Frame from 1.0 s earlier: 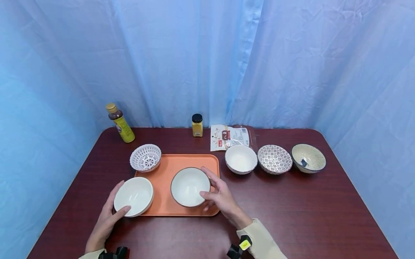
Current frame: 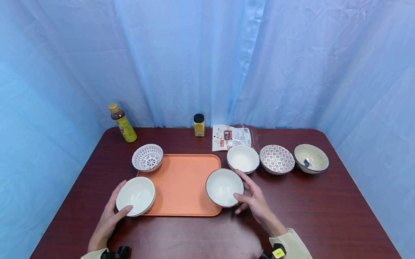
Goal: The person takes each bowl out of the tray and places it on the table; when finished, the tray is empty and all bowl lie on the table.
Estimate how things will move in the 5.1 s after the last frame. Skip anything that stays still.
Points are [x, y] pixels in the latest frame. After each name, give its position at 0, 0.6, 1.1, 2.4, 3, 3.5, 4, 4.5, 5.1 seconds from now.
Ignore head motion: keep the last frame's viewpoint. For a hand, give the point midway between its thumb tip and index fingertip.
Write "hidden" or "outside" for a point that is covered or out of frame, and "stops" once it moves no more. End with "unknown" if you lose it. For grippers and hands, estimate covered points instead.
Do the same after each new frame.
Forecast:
white bowl with dark rim: [225, 188] [238, 192] [245, 191] stops
right hand: [238, 181] [251, 185] [257, 185] [270, 182] [281, 168] [269, 157] [247, 150] [220, 145] [192, 147]

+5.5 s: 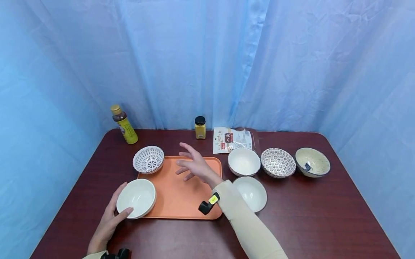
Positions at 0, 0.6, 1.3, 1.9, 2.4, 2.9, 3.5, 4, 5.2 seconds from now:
bowl with radial dash pattern: [148, 160] [148, 160] [148, 160] [149, 160] [152, 161] [159, 163] [169, 167] [175, 167] [203, 165]
right hand: [182, 151] [170, 155] [163, 156] [162, 155] [166, 155] [173, 158] [184, 162] [190, 162] [219, 162]

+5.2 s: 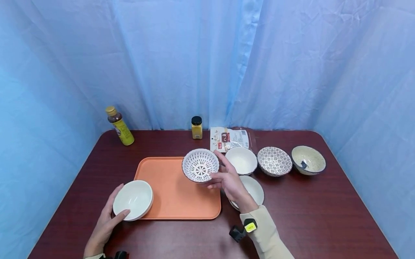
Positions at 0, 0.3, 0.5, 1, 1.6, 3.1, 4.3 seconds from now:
bowl with radial dash pattern: [200, 165] [210, 166] [217, 166] [238, 165] [261, 169] [285, 191] [285, 194]
right hand: [216, 162] [225, 162] [232, 162] [252, 162] [276, 165] [300, 189] [301, 192]

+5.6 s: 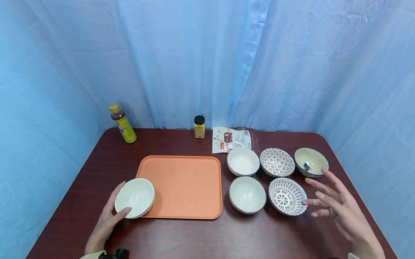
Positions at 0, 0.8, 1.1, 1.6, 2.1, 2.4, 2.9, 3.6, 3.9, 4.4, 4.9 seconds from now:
left hand: [133, 190] [133, 190] [133, 190] [133, 190] [133, 191] [133, 191] [133, 191] [127, 188] stops
right hand: [322, 180] [261, 163] [240, 161] [213, 163] [190, 167] [178, 173] [162, 180] [155, 183] [152, 184] [148, 186] [155, 185]

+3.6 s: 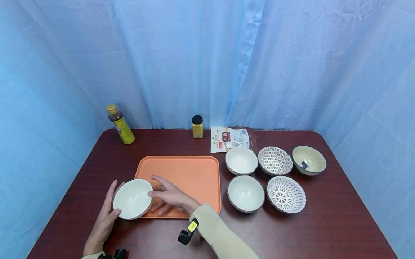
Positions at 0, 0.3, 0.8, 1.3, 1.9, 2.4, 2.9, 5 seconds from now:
plain white bowl: [133, 199] [133, 199] [133, 199] [140, 198] [158, 191] [178, 181] [198, 176] [297, 174]
left hand: [125, 189] [123, 187] [124, 188] [125, 187] [134, 192] [140, 195] [139, 196] unknown
right hand: [154, 184] [150, 185] [147, 186] [154, 185] [172, 180] [193, 171] [212, 167] [312, 170]

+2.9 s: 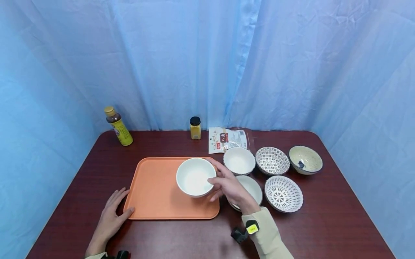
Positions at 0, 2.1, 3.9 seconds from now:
plain white bowl: [196, 177] [294, 173] [322, 193]
right hand: [210, 168] [308, 169] [337, 194]

